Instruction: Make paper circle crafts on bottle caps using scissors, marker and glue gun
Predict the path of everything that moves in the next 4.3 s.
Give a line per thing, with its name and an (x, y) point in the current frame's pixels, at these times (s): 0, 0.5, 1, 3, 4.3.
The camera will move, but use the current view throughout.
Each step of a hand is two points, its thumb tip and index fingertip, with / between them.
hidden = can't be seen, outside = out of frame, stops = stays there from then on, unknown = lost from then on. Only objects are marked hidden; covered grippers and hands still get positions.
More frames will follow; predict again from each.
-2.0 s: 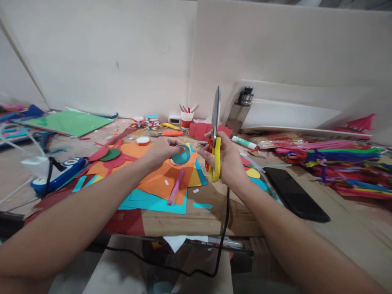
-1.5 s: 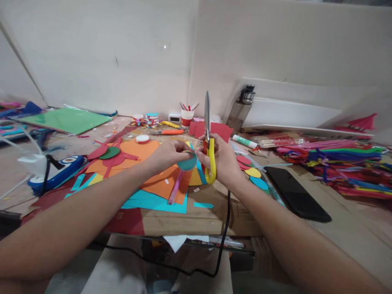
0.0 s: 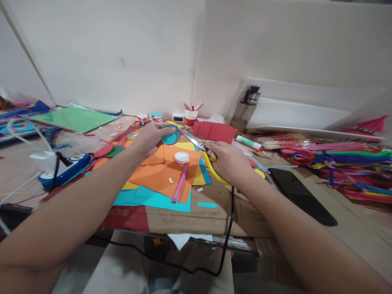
blue paper circle: (170, 135) (170, 136) (168, 136) (165, 141) (173, 132)
left hand: (179, 129)/(177, 130) (178, 130)/(176, 132) (176, 131)/(173, 131) (173, 135)/(168, 137) (176, 126)/(170, 124)
right hand: (210, 156)/(202, 145) (211, 155)/(204, 146) (210, 155)/(202, 146) (208, 157)/(199, 150) (196, 158)/(202, 165)

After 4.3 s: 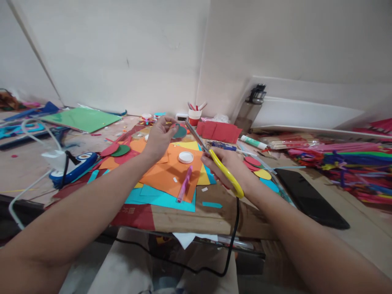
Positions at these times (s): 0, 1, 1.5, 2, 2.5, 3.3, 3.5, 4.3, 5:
left hand: (181, 125)/(175, 123) (186, 128)/(190, 124) (186, 128)/(190, 123) (185, 127)/(187, 124) (184, 129)/(183, 131) (186, 132)/(186, 133) stops
right hand: (202, 158)/(207, 165) (196, 157)/(208, 172) (197, 156)/(208, 175) (197, 157)/(207, 171) (216, 153)/(212, 146) (213, 156)/(208, 147) (212, 156)/(207, 147) (217, 154)/(210, 142) (218, 154)/(211, 143)

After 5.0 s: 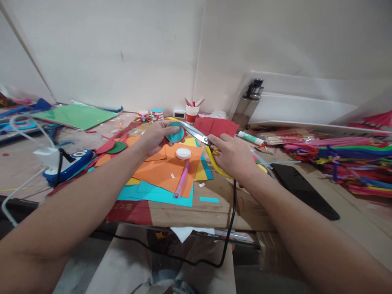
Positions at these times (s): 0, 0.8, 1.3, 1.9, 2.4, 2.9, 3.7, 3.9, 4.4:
yellow and red handled scissors: (208, 144) (208, 145) (212, 142) (209, 153) (207, 155) (212, 160) stops
blue paper circle: (175, 132) (171, 133) (183, 133) (176, 130) (176, 132) (173, 133) (182, 140) (180, 138) (140, 103)
white bottle cap: (183, 153) (183, 153) (183, 153) (183, 153) (183, 153) (183, 153) (188, 135) (192, 133) (184, 155)
left hand: (182, 128)/(183, 131) (178, 125)/(178, 132) (186, 132)/(189, 128) (177, 128)/(179, 126) (179, 130)/(176, 128) (175, 131)/(172, 130) (186, 131)/(186, 130) (184, 129)/(183, 129) (138, 100)/(139, 96)
right hand: (215, 150)/(208, 139) (213, 150)/(207, 140) (207, 147)/(204, 143) (212, 157)/(212, 152) (210, 159)/(210, 155) (191, 151)/(193, 146) (187, 141)/(189, 127) (190, 139)/(193, 127) (185, 147)/(189, 145)

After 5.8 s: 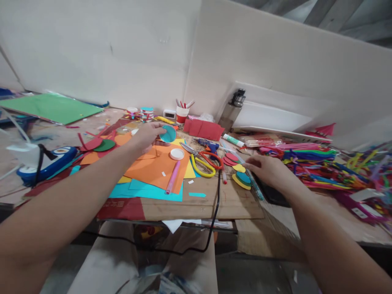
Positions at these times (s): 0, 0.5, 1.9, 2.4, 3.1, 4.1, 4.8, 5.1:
blue paper circle: (168, 134) (167, 134) (168, 135) (168, 136) (174, 137) (179, 139) stops
blue paper circle: (243, 177) (242, 177) hidden (244, 168) (204, 143) (180, 139) stops
left hand: (168, 130)/(171, 129) (169, 130)/(170, 129) (172, 131)/(171, 131) (174, 131)/(172, 132) (173, 135)/(176, 133) (183, 141)/(184, 137) (183, 139)/(183, 138) (184, 143)/(184, 139)
right hand: (242, 165)/(245, 169) (243, 180)/(245, 182) (246, 173)/(247, 181) (249, 164)/(247, 169) (207, 141)/(209, 141) (183, 137)/(186, 136) stops

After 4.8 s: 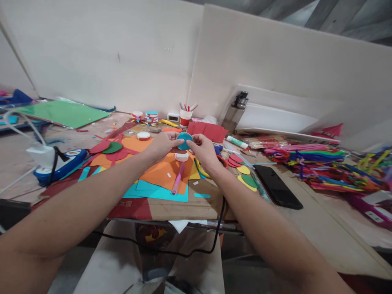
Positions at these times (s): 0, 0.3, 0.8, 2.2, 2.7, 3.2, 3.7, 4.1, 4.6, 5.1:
blue paper circle: (184, 141) (184, 143) (174, 140) hidden hidden hidden hidden hidden (184, 139) (182, 141)
blue paper circle: (185, 141) (185, 143) (174, 139) hidden hidden hidden hidden hidden (183, 138) (182, 140)
white bottle cap: (181, 156) (181, 156) (181, 156) (186, 143) (187, 140) (186, 141) (188, 140) (186, 140) (191, 135) (188, 139)
left hand: (188, 141)/(188, 140) (189, 145)/(189, 141) (176, 142)/(177, 138) (182, 135)/(184, 139) (187, 142)/(188, 136) (188, 144)/(190, 137) (184, 136)/(189, 139) (183, 131)/(190, 137) stops
right hand: (186, 140)/(189, 141) (188, 142)/(190, 139) (186, 147)/(186, 142) (183, 146)/(183, 133) (189, 140)/(191, 132) (190, 140)/(189, 139) (190, 141)/(191, 140) (188, 140)/(185, 135) (187, 141)/(190, 126) (185, 145)/(187, 129)

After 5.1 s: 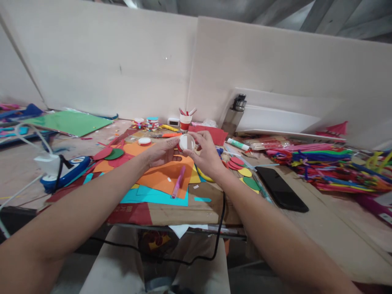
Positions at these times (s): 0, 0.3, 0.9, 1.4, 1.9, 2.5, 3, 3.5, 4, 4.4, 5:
blue paper circle: (181, 145) (180, 146) (174, 146) (183, 151) (184, 154) (181, 153) (174, 154) (173, 160) stops
blue paper circle: (181, 144) (180, 145) (175, 145) (183, 151) (185, 154) (191, 148) (198, 148) (194, 150) (190, 147) stops
white bottle cap: (186, 143) (194, 136) (188, 164) stops
left hand: (181, 137)/(187, 141) (179, 139)/(185, 142) (177, 144)/(177, 139) (188, 148)/(190, 143) (186, 144)/(189, 152) (182, 143)/(183, 149) (179, 146)/(176, 151) (180, 146)/(178, 149) (188, 145)/(186, 149) (188, 146)/(186, 146) (187, 145)/(184, 143)
right hand: (184, 149)/(185, 133) (193, 138)/(193, 131) (184, 160)/(185, 154) (185, 157)/(182, 145) (186, 152)/(189, 149) (191, 143)/(195, 143) (198, 141)/(199, 143) (195, 143)/(196, 144) (190, 142)/(192, 142) (188, 147)/(192, 149) (185, 147)/(191, 149)

